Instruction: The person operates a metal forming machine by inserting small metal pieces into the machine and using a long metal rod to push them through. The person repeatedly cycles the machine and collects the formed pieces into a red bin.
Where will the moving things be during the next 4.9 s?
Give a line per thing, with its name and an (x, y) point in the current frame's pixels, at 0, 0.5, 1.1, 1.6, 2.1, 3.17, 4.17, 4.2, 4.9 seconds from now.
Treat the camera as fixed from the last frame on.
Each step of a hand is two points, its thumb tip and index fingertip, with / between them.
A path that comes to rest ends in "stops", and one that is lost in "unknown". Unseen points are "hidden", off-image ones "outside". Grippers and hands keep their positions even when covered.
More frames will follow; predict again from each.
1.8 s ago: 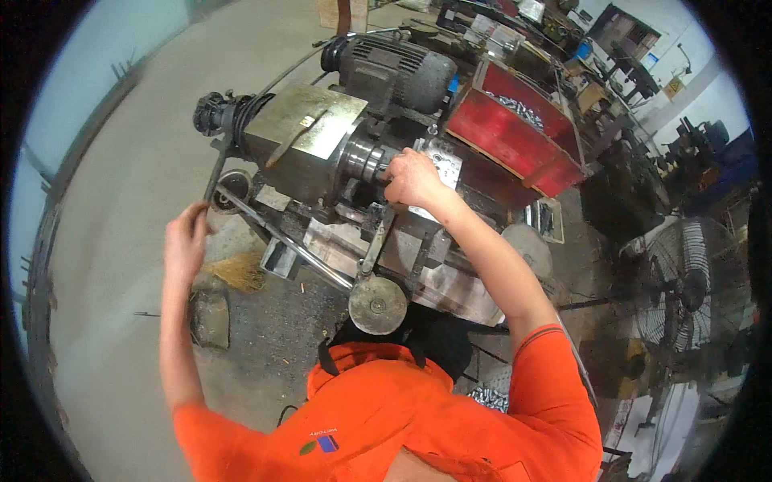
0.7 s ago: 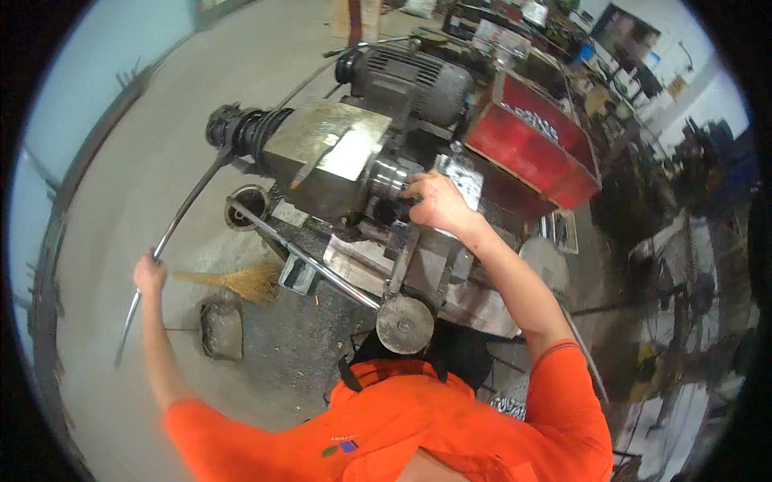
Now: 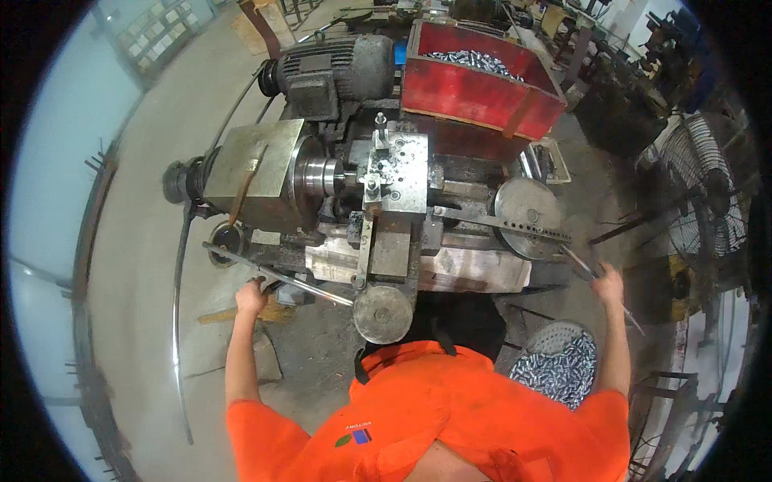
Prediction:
long curved steel lever rod: (176, 313) (176, 313) (176, 313) (176, 313) (176, 313) (174, 304) (208, 292) stops
steel lever with large disc: (604, 287) (556, 338) (552, 334) (615, 287) stops
left hand: (268, 290)/(262, 281) (247, 250)/(248, 251) (242, 250)/(242, 252) (235, 256)/(248, 259) (305, 291)/(293, 292) (170, 316)/(177, 328) (272, 279)/(263, 268) (286, 274)/(279, 262) (300, 248)/(294, 249)
right hand: (596, 283)/(603, 262) (550, 363)/(545, 357) (545, 362)/(545, 353) (589, 287)/(611, 268) (532, 327)/(534, 313) (349, 194)/(350, 184) (522, 175)/(516, 148) (528, 195)/(522, 169) (534, 370)/(535, 364)

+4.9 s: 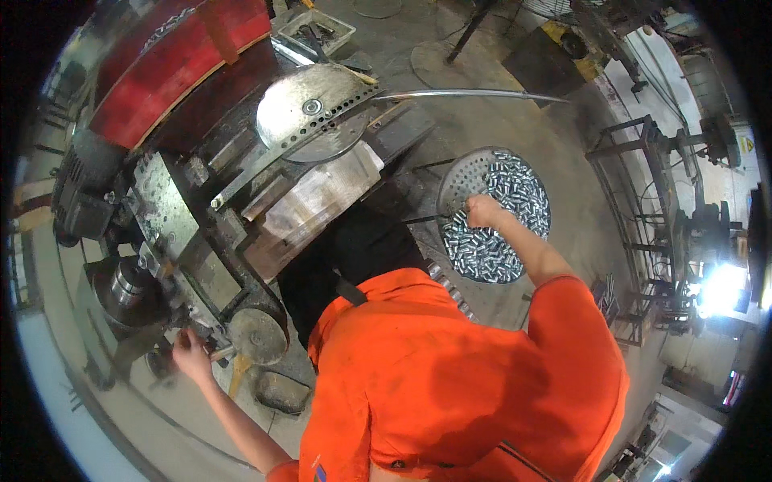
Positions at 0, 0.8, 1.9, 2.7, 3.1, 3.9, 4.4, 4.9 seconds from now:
long curved steel lever rod: (171, 421) (171, 421) (202, 431) (184, 432) (198, 440) stops
steel lever with large disc: (480, 93) (480, 93) (480, 93) (480, 93) (480, 93) (474, 153) (430, 209) (477, 100)
steel tool block slide: (163, 207) (163, 207) (163, 207) (163, 207) (163, 207) (155, 222) (155, 219) (164, 209)
small shiny metal piece: (466, 210) (313, 225) (151, 244) (152, 241) (149, 254) stops
left hand: (188, 328)/(188, 330) (193, 299)/(206, 295) (225, 442)/(218, 446) (204, 452)/(197, 450) (242, 345)/(225, 343) (172, 362)/(181, 357) (175, 361)/(178, 358) (174, 354)/(181, 350)
right hand: (473, 220)/(470, 213) (350, 251)/(318, 242) (160, 259)/(156, 254) (163, 258)/(157, 253) (279, 173)/(259, 160) (488, 170)/(493, 157) (450, 239)/(442, 230) (486, 104)/(484, 82)

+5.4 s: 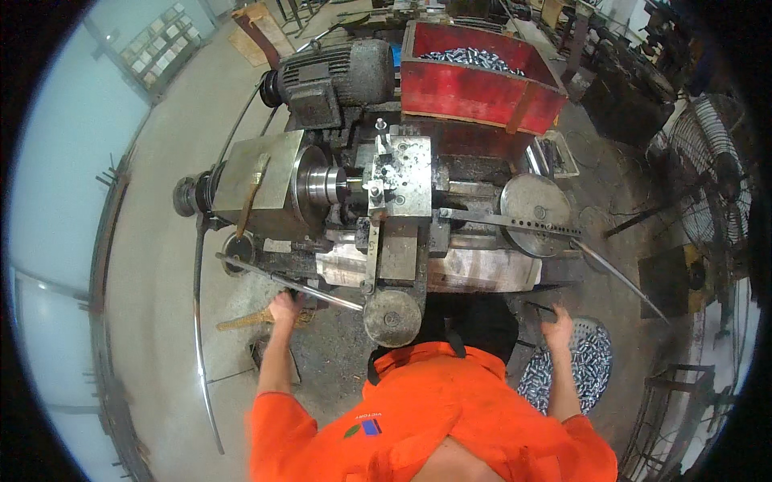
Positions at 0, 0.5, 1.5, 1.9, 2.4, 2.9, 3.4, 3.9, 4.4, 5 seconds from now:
long curved steel lever rod: (198, 322) (198, 322) (220, 328) (210, 304) (210, 304) (210, 304) (210, 304) (210, 304) (210, 304) (222, 319)
small shiny metal piece: (344, 184) (344, 184) (415, 97) hidden hidden hidden hidden hidden hidden hidden
small shiny metal piece: hidden hidden hidden hidden (549, 358) (549, 354) (565, 308) (441, 270) (368, 200) (358, 182)
left hand: (302, 293)/(289, 299) (306, 303)/(293, 300) (232, 338)/(221, 344) (294, 282)/(287, 269) (307, 260)/(303, 259) (301, 261)/(297, 259) (316, 263)/(314, 258) (449, 274)/(436, 280) (314, 265)/(306, 251) (239, 355)/(230, 356)
right hand: (546, 323)/(555, 303) (542, 262)/(541, 242) (425, 123)/(420, 108) (566, 174)/(561, 154) (545, 367)/(546, 359) (545, 363)/(550, 358) (558, 334)/(560, 312) (465, 317)/(445, 292) (393, 233)/(380, 217) (366, 200)/(357, 191)

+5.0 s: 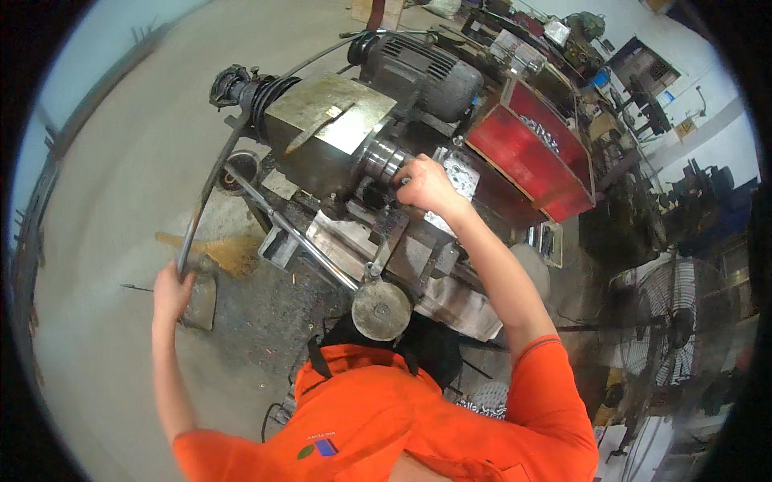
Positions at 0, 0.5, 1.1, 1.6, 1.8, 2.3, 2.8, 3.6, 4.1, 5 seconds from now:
long curved steel lever rod: (193, 229) (153, 195) (166, 214) (166, 214) (166, 214) (166, 214) (166, 214) (166, 214) (151, 237) (186, 262)
steel lever with large disc: (570, 366) (570, 366) (570, 366) (533, 386) (497, 391) (490, 387) (564, 366) stops
left hand: (190, 276)/(179, 272) (130, 225)/(129, 220) (255, 245)/(260, 235) (244, 189)/(244, 196) (250, 193)/(254, 196) (254, 190)/(256, 198) (249, 188)/(254, 196) (272, 254)/(262, 242) (193, 225)/(181, 216) (200, 298)/(186, 299)
right hand: (407, 195)/(400, 182) (409, 200)/(401, 182) (536, 332)/(540, 316) (526, 400)/(533, 396) (482, 416)/(478, 408) (470, 411)/(470, 403) (553, 365)/(572, 357) (512, 353)/(517, 339) (419, 194)/(412, 174) (405, 185)/(412, 178)

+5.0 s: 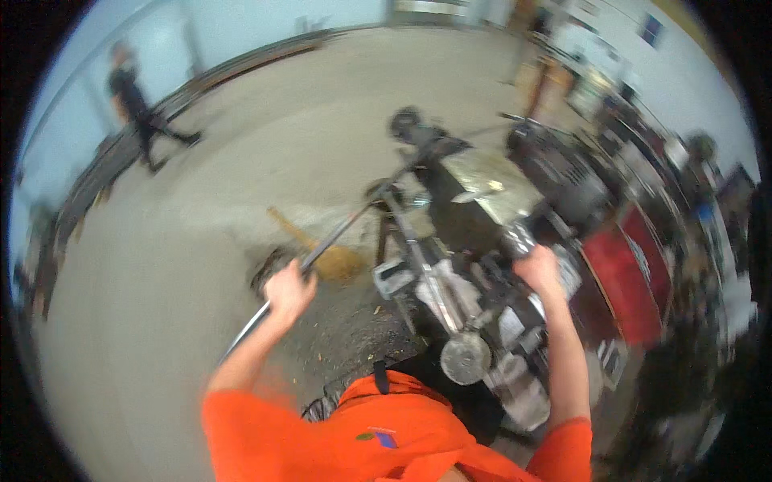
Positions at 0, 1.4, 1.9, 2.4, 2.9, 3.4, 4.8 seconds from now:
long curved steel lever rod: (326, 242) (436, 271) stops
small shiny metal piece: hidden hidden outside outside (499, 479) (519, 363) (520, 253)
left hand: (312, 277)/(297, 271) (441, 271)/(437, 268) (445, 272)/(439, 268) (441, 266)/(435, 264) (453, 271)/(451, 270) (534, 361)/(520, 369) (317, 239)/(315, 218)
right hand: (521, 264)/(528, 261) outside outside outside outside/(496, 478) (516, 400)/(528, 376) (522, 270)/(522, 265)

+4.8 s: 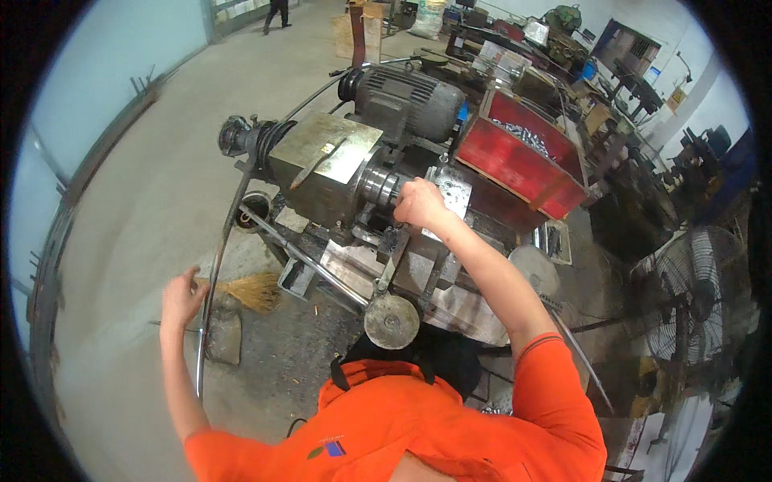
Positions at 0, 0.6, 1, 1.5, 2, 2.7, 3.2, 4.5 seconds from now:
long curved steel lever rod: (215, 271) (189, 255) (177, 234) (188, 254) stops
steel lever with large disc: (585, 359) (585, 359) (585, 359) (585, 359) (574, 372) (512, 385) (585, 359) (583, 361)
left hand: (206, 288)/(196, 270) (178, 292)/(173, 291) (175, 249)/(170, 241) (275, 275)/(274, 268) (257, 223)/(257, 231) (268, 227)/(267, 227) (272, 224)/(273, 229) (237, 251)/(234, 238)
right hand: (405, 211)/(404, 205) (405, 217)/(400, 209) (410, 220)/(400, 203) (545, 325)/(552, 304) (568, 379)/(574, 379) (492, 416)/(489, 408) (578, 362)/(594, 354) (488, 268)/(481, 243)

